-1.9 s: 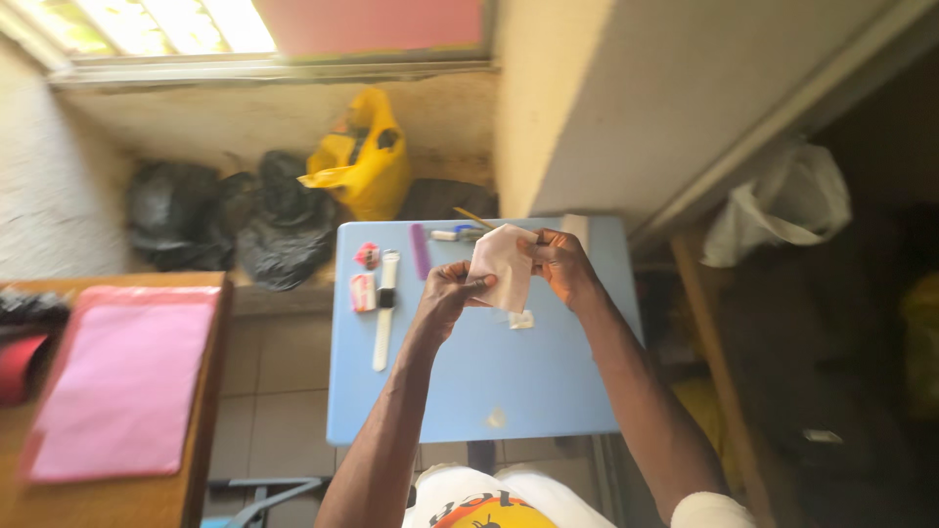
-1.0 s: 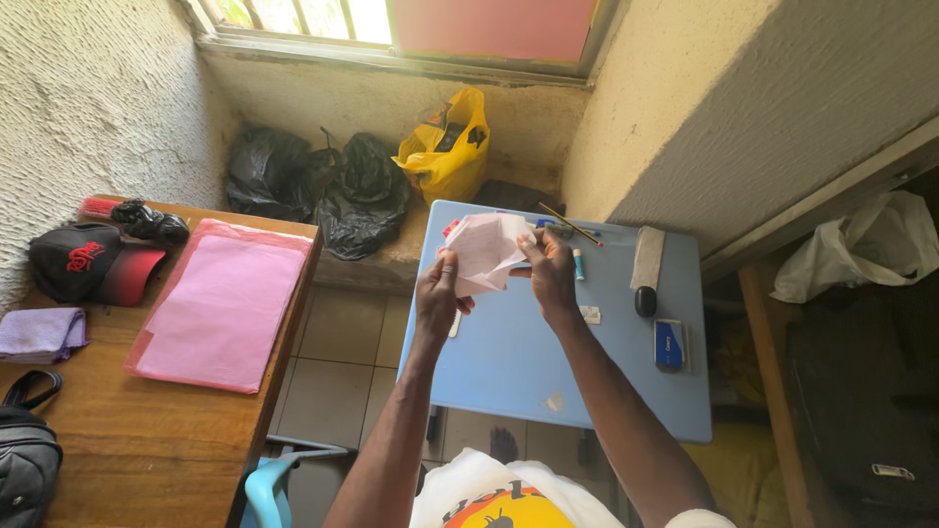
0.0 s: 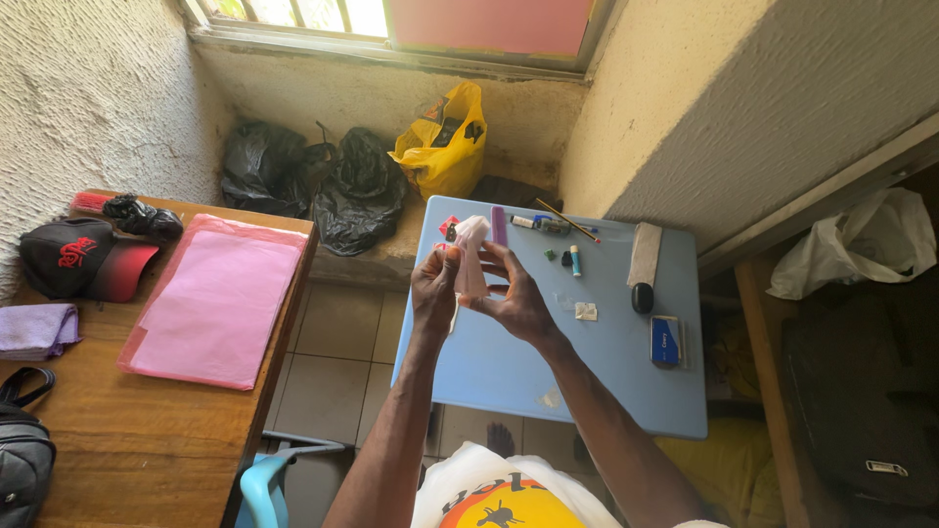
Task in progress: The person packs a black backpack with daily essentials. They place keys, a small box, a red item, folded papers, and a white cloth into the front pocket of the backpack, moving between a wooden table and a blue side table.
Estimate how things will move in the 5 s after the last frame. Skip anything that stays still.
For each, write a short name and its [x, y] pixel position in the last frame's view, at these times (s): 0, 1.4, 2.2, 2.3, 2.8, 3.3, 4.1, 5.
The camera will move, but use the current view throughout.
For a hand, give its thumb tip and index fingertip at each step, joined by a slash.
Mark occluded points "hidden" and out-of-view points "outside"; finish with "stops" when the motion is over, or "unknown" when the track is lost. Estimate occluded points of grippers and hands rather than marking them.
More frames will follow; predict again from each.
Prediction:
small folded white paper: [471, 258] [493, 251] [415, 305] [395, 322] [251, 441] outside hidden hidden
left hand: [451, 250]/[464, 266] [444, 258]/[440, 246] [384, 304]/[392, 293] [365, 325]/[373, 316] [225, 447]/[213, 438] outside outside outside
right hand: [461, 302]/[484, 242] [542, 259]/[541, 247] [449, 271]/[443, 275] [425, 288]/[418, 294] [259, 419]/[254, 408] outside outside outside

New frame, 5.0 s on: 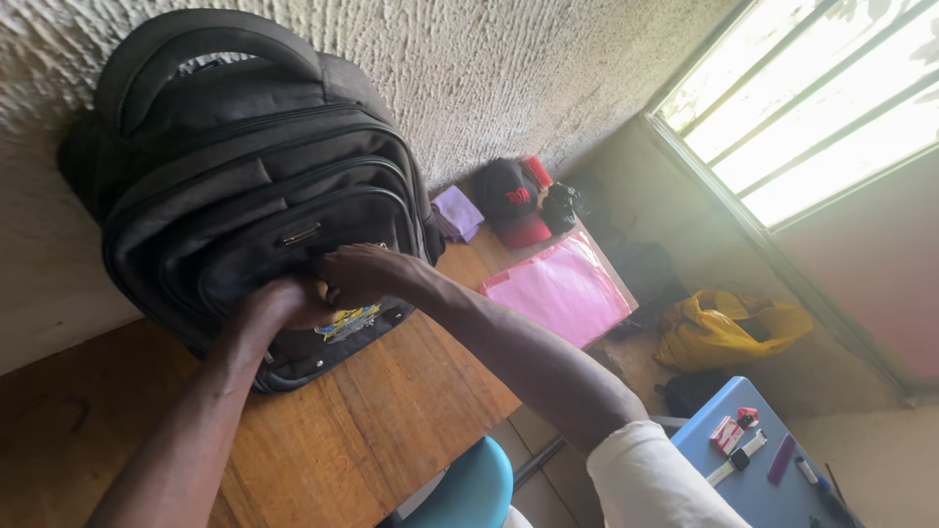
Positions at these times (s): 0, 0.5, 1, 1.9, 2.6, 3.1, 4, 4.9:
left hand: [325, 311]/[324, 301] [324, 309]/[315, 295] [314, 281]/[306, 262] [631, 368]/[635, 310] outside outside outside [881, 509]/[868, 495]
right hand: [339, 302]/[320, 283] [335, 302]/[318, 289] [322, 286]/[306, 254] [637, 383]/[694, 309] outside outside outside outside

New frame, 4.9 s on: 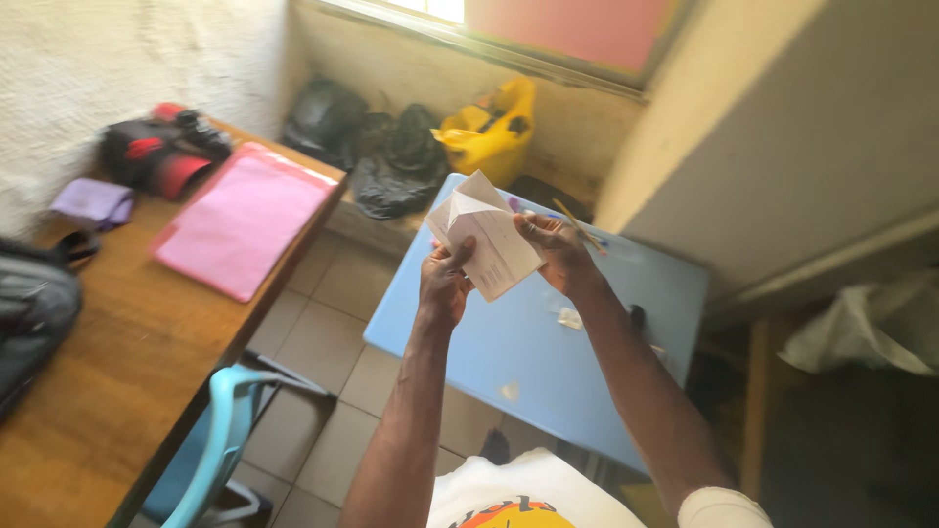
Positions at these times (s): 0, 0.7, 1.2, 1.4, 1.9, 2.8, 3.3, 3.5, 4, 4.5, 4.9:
long folded printed paper: [484, 238] [361, 292] [327, 330] [294, 333] [298, 345] [270, 365] [21, 405] outside outside hidden hidden
left hand: [468, 238]/[475, 233] [354, 279]/[352, 276] [312, 313]/[317, 313] [240, 333]/[250, 338] [233, 358]/[242, 366] [255, 366]/[266, 346] outside outside outside outside outside
right hand: [523, 215]/[509, 224] [376, 252]/[381, 265] [339, 282]/[333, 285] [341, 273]/[336, 277] [333, 274]/[330, 279] [263, 342]/[259, 347] [72, 363]/[71, 356] outside outside outside outside

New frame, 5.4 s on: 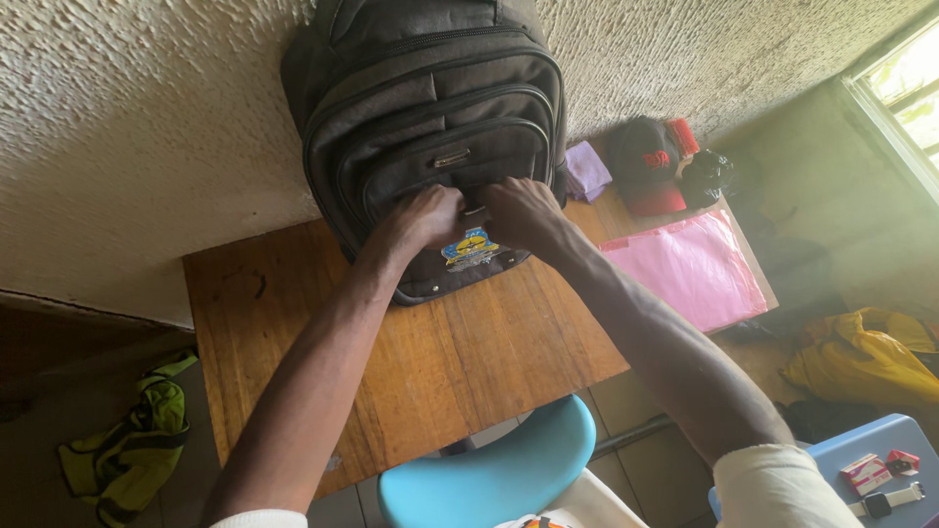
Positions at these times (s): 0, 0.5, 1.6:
left hand: [451, 224]/[455, 214] [556, 218]/[558, 190] outside
right hand: [494, 219]/[487, 211] [582, 249]/[607, 183] outside

